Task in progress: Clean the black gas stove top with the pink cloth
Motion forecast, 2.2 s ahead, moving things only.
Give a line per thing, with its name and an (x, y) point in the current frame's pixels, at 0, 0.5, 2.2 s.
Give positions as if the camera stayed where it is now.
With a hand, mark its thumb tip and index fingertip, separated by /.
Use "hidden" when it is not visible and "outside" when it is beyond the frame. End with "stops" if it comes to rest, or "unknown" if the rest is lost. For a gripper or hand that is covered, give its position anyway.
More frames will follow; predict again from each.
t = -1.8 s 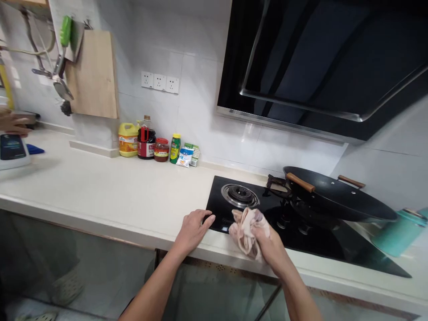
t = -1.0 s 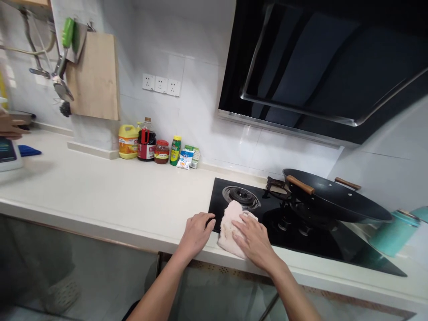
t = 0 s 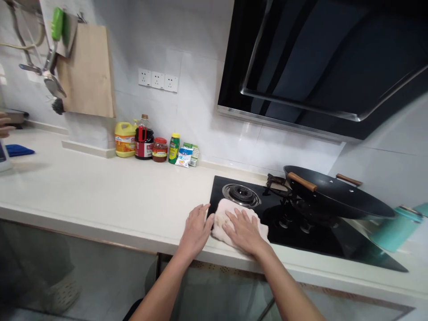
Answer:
pink cloth: (235, 223) (220, 226) (169, 221)
left hand: (211, 217)/(210, 207) (214, 222)/(215, 218) (178, 231)/(179, 211)
right hand: (222, 226)/(225, 213) (226, 237)/(220, 227) (279, 242)/(274, 238)

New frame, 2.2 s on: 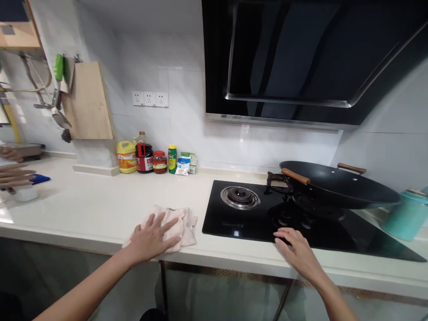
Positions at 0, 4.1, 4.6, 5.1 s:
pink cloth: (169, 228) (170, 193) (203, 187) (221, 185)
left hand: (176, 237)/(177, 218) (177, 188)/(174, 185) (207, 183)/(205, 183) (226, 183)/(225, 180)

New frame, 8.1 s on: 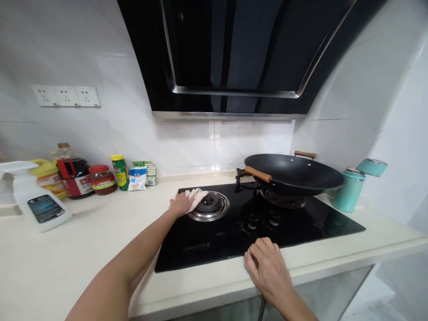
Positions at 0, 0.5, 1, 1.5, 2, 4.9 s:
pink cloth: (193, 199) (197, 217) (234, 216) (249, 203) (232, 220) (243, 205)
left hand: (195, 199)/(195, 190) (200, 219)/(198, 216) (239, 216)/(239, 210) (254, 203)/(252, 197) (238, 223)/(237, 212) (139, 280)/(144, 263)
right hand: (250, 253)/(252, 264) (248, 254)/(251, 264) (247, 254)/(249, 262) (249, 252)/(251, 258) (251, 252)/(252, 259) (225, 210)/(225, 203)

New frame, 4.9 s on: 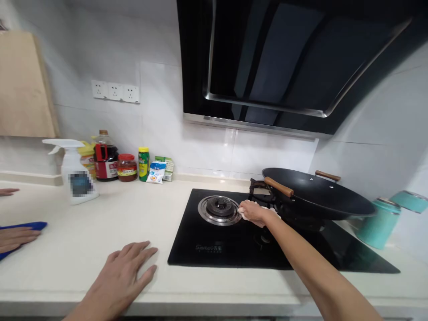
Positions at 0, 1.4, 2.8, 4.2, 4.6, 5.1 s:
pink cloth: (257, 215) (240, 235) (328, 289) (178, 296) (197, 305) (261, 304)
left hand: (153, 266)/(157, 250) (145, 256)/(147, 251) (143, 257)/(144, 253) (139, 257)/(145, 253) (193, 316)/(201, 281) outside/(265, 292)
right hand: (238, 216)/(239, 209) (228, 223)/(225, 217) (313, 268)/(314, 264) (168, 280)/(180, 263) (251, 265)/(247, 261) (289, 290)/(281, 280)

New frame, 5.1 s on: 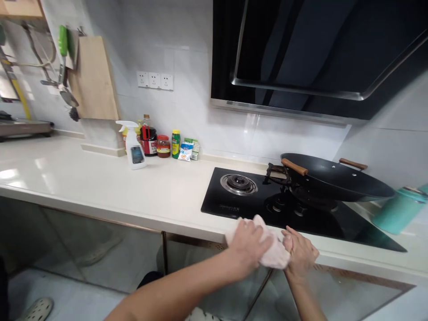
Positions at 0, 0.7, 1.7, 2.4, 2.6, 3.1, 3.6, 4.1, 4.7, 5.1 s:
pink cloth: (266, 244) (202, 233) (226, 235) (179, 228) (163, 226) (201, 212) (191, 220) (194, 189) (187, 220) (198, 207)
left hand: (263, 257)/(270, 237) (196, 247)/(203, 223) (224, 255)/(227, 228) (174, 237)/(179, 217) (163, 224)/(167, 210) (210, 202)/(203, 194) (190, 217)/(196, 205) (208, 186)/(201, 181) (192, 220)/(198, 208) (211, 202)/(211, 194)
right hand: (290, 239)/(284, 235) (290, 247)/(285, 237) (289, 246)/(284, 237) (288, 248)/(284, 237) (288, 248)/(283, 237) (287, 247)/(283, 237) stops

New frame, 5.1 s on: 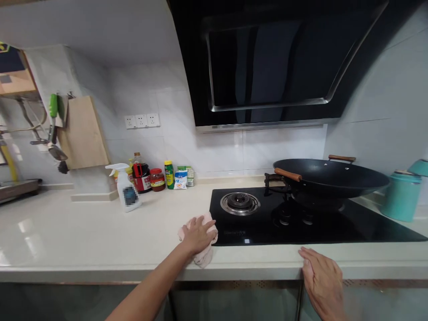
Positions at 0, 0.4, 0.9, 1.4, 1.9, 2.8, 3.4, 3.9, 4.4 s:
pink cloth: (202, 239) (202, 218) (191, 258) (185, 224) (200, 204) (215, 246) (222, 212) (226, 212) (249, 251)
left hand: (215, 229)/(214, 220) (213, 212)/(213, 207) (197, 251)/(201, 238) (195, 215)/(194, 211) (211, 196)/(207, 195) (226, 242)/(230, 234) (231, 204)/(230, 203) (235, 205)/(231, 199) (268, 263)/(268, 243)

